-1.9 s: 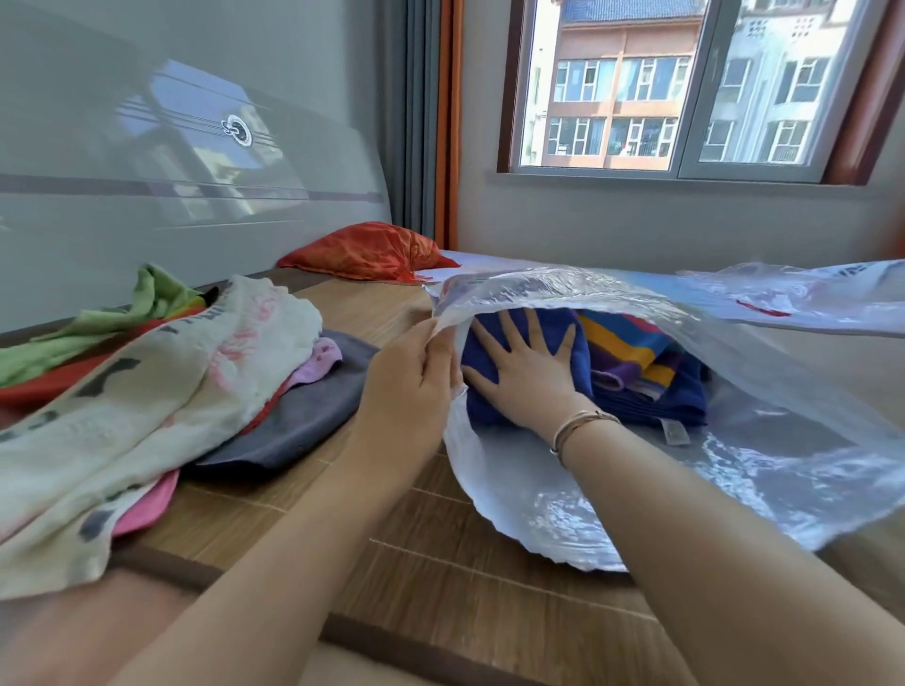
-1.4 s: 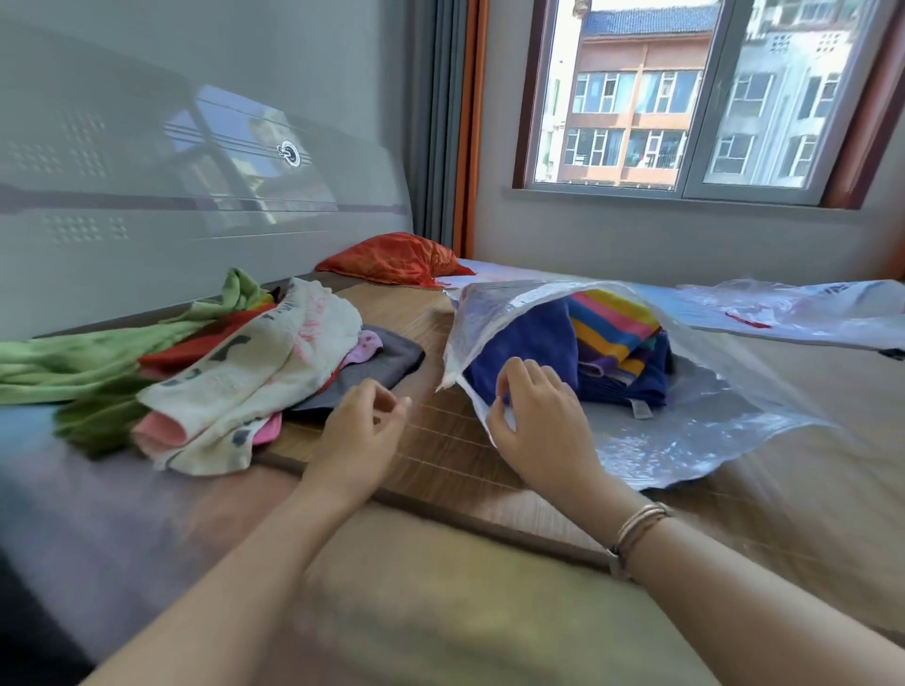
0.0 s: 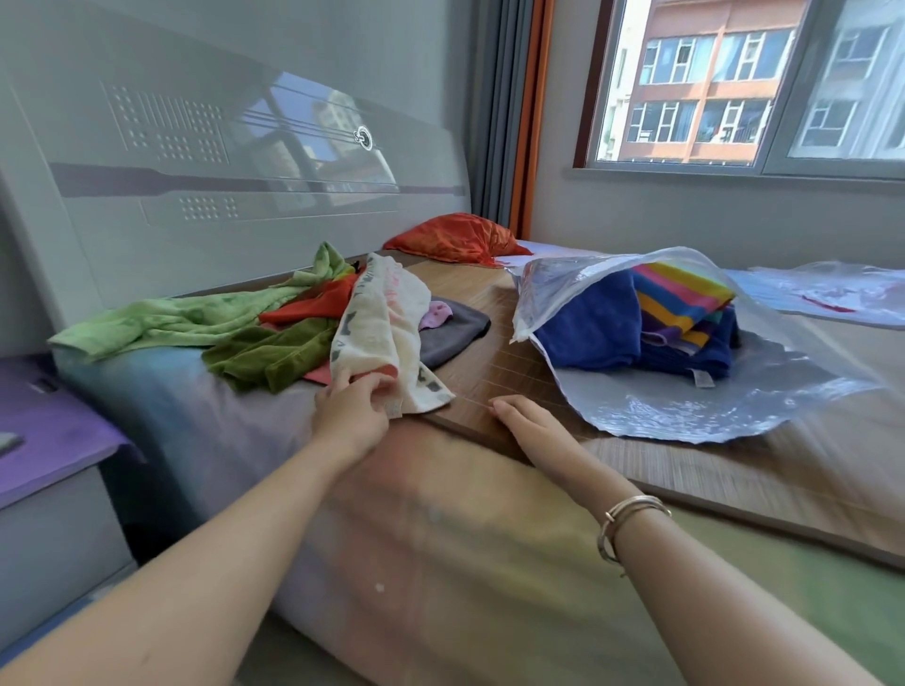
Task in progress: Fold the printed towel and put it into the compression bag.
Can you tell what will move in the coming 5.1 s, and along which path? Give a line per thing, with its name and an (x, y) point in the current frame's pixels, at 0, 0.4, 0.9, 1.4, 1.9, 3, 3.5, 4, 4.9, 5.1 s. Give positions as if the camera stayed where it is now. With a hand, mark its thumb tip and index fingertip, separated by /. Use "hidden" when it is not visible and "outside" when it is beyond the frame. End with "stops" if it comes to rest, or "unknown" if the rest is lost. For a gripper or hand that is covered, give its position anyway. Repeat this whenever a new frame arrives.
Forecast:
cream and pink printed towel: (382, 332) (384, 331) (453, 359) (549, 437) (547, 451) (559, 541) (491, 501) (531, 550) (601, 645) (592, 633)
left hand: (377, 407)/(395, 381) (371, 398)/(373, 370) (490, 434)/(510, 437) (644, 585)/(629, 496) (637, 514)/(626, 517) (541, 602)/(540, 607) (431, 461)/(414, 450) (423, 401)/(457, 405) (624, 519)/(667, 491) (610, 489)/(651, 489)
right hand: (495, 400)/(484, 402) (493, 403)/(480, 408) (548, 392)/(501, 406) (626, 513)/(613, 485) (643, 551)/(625, 516) (608, 448)/(601, 500) (480, 447)/(519, 413) (578, 532)/(596, 513) (620, 470)/(610, 472) (626, 463)/(619, 471)

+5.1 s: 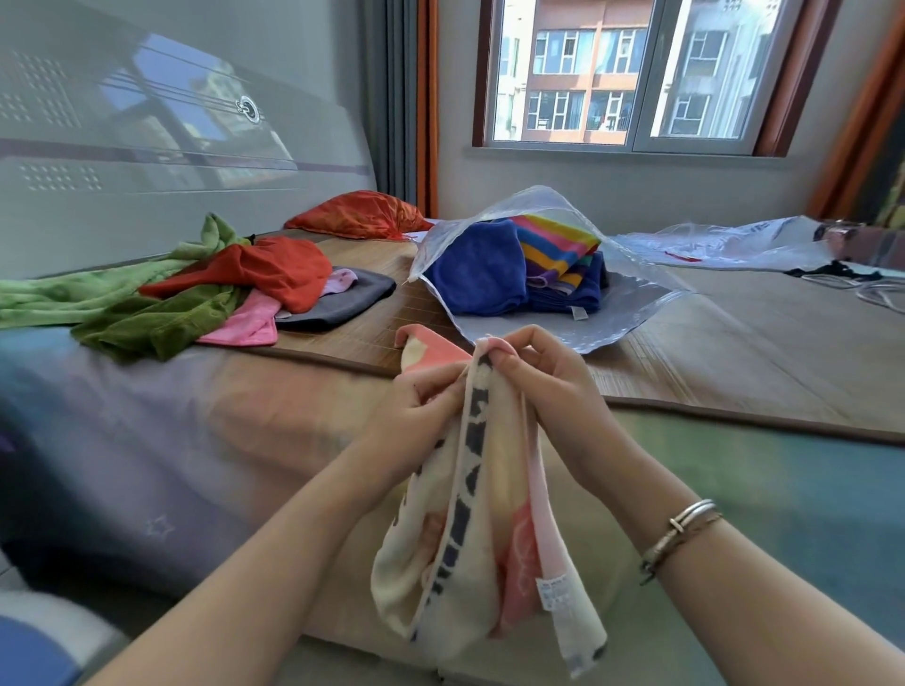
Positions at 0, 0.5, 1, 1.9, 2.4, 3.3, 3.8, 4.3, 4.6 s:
cream and pink printed towel: (481, 502) (479, 505) (428, 489) (435, 487) (446, 512) (451, 514) (457, 528) (505, 426) (542, 445)
left hand: (478, 370)/(507, 363) (471, 357)/(479, 371) (325, 351)/(338, 357) (408, 388)/(432, 360) (486, 390)/(469, 406) (468, 375)/(463, 381) (521, 403)/(515, 400) (357, 228)/(340, 315) (422, 341)/(427, 337)
right hand: (489, 348)/(485, 357) (478, 357)/(486, 364) (526, 405)/(521, 415) (492, 402)/(477, 408) (477, 401)/(486, 395) (493, 415)/(500, 399) (499, 406)/(508, 393) (710, 262)/(718, 280) (744, 231)/(742, 253)

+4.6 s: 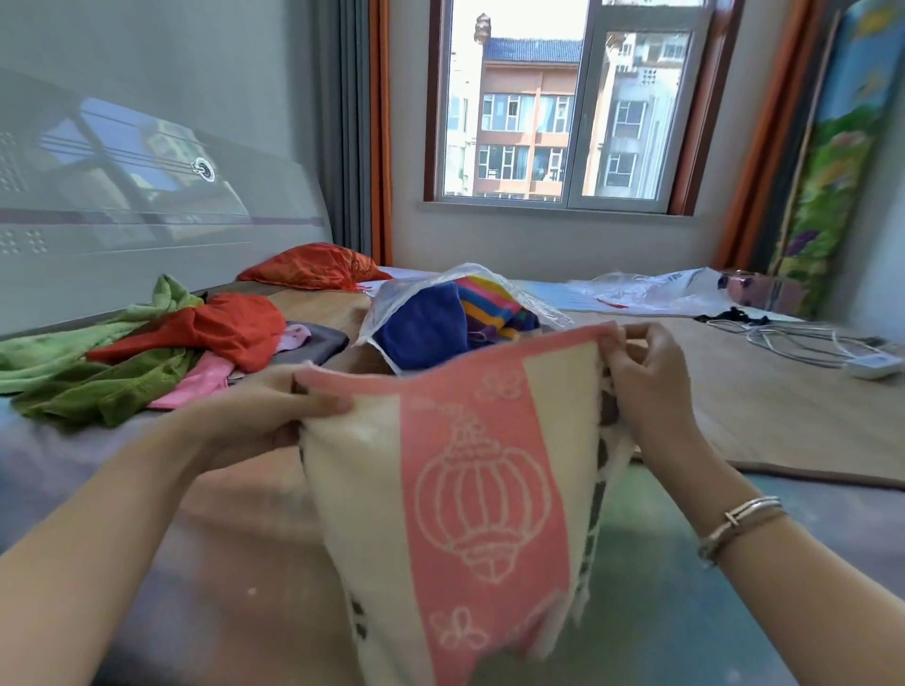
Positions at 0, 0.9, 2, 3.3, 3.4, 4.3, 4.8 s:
cream and pink printed towel: (464, 495) (479, 513) (479, 518) (474, 512) (475, 509) (460, 497) (470, 495)
left hand: (358, 417)/(368, 406) (474, 452)/(476, 434) (516, 514)/(503, 443) (383, 534)/(346, 518) (384, 529)/(360, 517) (410, 655)/(425, 625) (345, 492)/(350, 499)
right hand: (611, 316)/(613, 331) (563, 437)/(574, 476) (604, 562)/(608, 558) (566, 631)/(505, 591) (540, 625)/(514, 602) (497, 508)/(512, 488) (525, 484)/(547, 488)

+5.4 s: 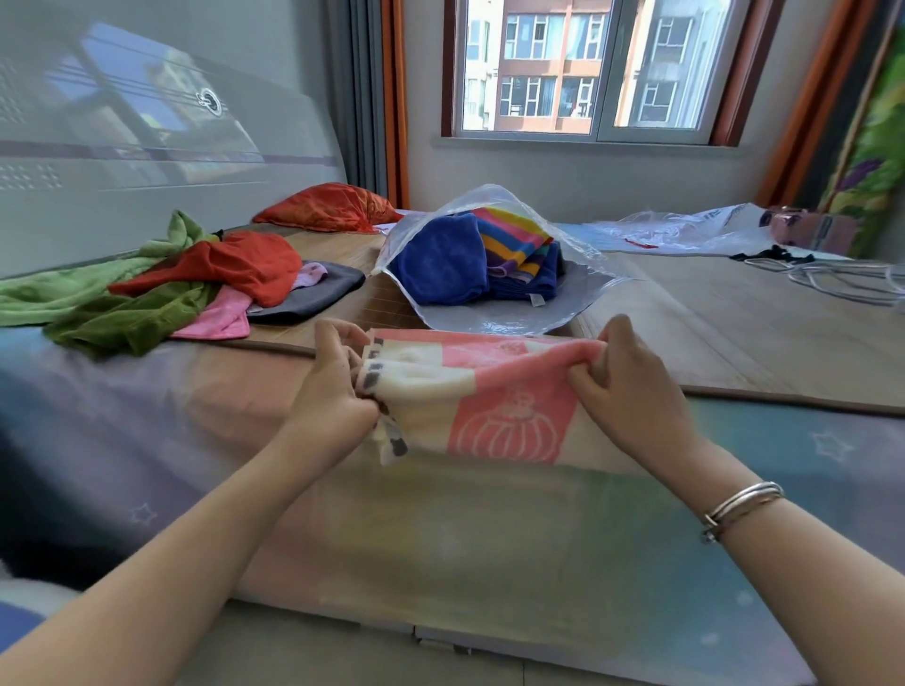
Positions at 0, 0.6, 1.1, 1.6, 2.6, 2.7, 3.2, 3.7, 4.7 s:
cream and pink printed towel: (502, 396) (496, 390) (487, 392) (489, 386) (479, 380) (488, 385) (488, 383) (480, 381) (479, 352)
left hand: (372, 398)/(366, 342) (365, 337)/(366, 323) (368, 349)/(363, 348) (381, 316)/(361, 323) (325, 425)/(338, 407) (328, 429)/(341, 415) (381, 375)/(381, 378) (403, 344)/(416, 332) (481, 281)/(466, 287)
right hand: (575, 359)/(601, 355) (600, 361)/(606, 348) (585, 341)/(573, 326) (569, 328)/(577, 318) (480, 377)/(483, 344) (497, 372)/(507, 342) (596, 361)/(639, 370) (555, 351)/(551, 348) (500, 302)/(453, 303)

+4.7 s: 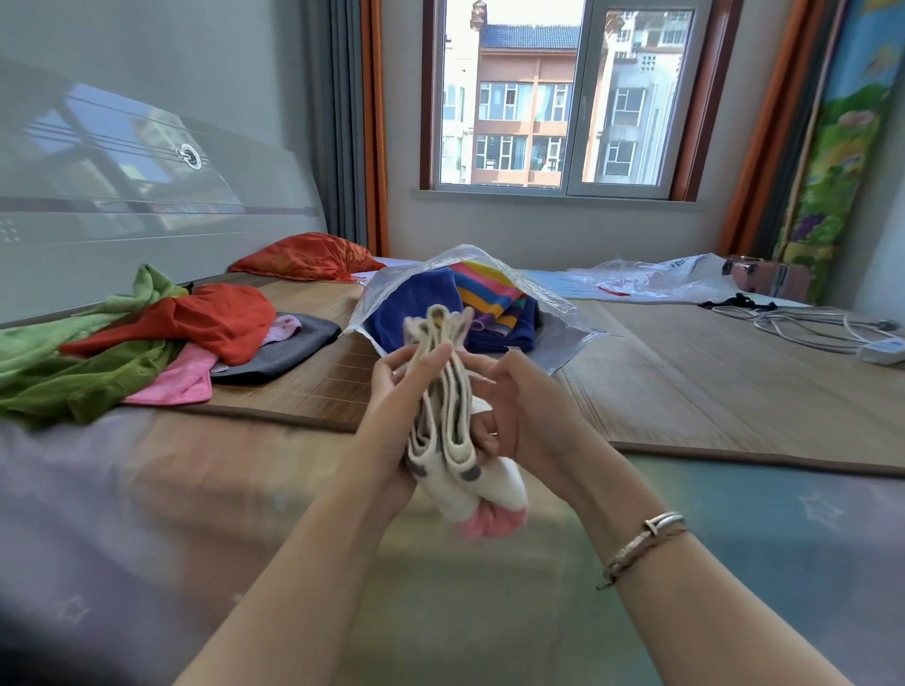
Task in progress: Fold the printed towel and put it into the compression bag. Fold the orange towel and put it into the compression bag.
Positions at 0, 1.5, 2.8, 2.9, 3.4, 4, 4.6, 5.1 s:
cream and pink printed towel: (455, 424) (494, 312) stops
orange towel: (198, 320) (198, 320) (198, 320) (202, 319) (207, 316) (376, 412) (389, 499) (379, 494)
clear plastic compression bag: (474, 304) (479, 334) (485, 326) stops
left hand: (456, 349)/(442, 352) (478, 376)/(465, 357) (179, 402)/(194, 383) (163, 409)/(180, 385) (185, 406)/(175, 381) (308, 428)/(283, 421) (310, 442)/(276, 450) (336, 437)/(336, 442)
right hand: (477, 370)/(427, 370) (460, 336)/(471, 291) (236, 379)/(230, 363) (212, 363)/(206, 354) (240, 320)/(231, 322) (440, 394)/(425, 388) (452, 421)/(460, 431) (412, 452)/(395, 445)

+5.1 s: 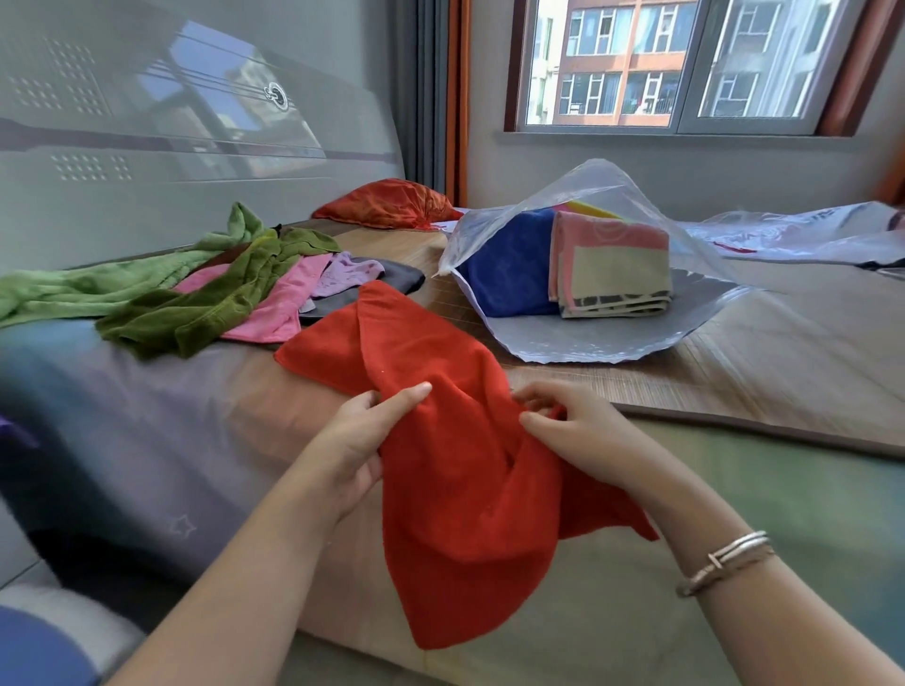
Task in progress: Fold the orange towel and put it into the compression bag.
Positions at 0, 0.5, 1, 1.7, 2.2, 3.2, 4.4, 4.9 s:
orange towel: (460, 453) (432, 444) (440, 468) (524, 422) (563, 451) (560, 458) (555, 450) (573, 409)
left hand: (432, 390)/(429, 396) (425, 418)/(415, 388) (450, 397)/(445, 355) (402, 227)/(405, 251) (398, 183)/(405, 202) (434, 384)/(418, 383) (457, 508)/(452, 542) (454, 448)/(454, 448)
right hand: (518, 415)/(498, 406) (508, 402)/(493, 416) (495, 401)/(496, 469) (858, 252)/(873, 297) outside (746, 364)/(762, 377) (713, 586)/(709, 601) (797, 504)/(798, 500)

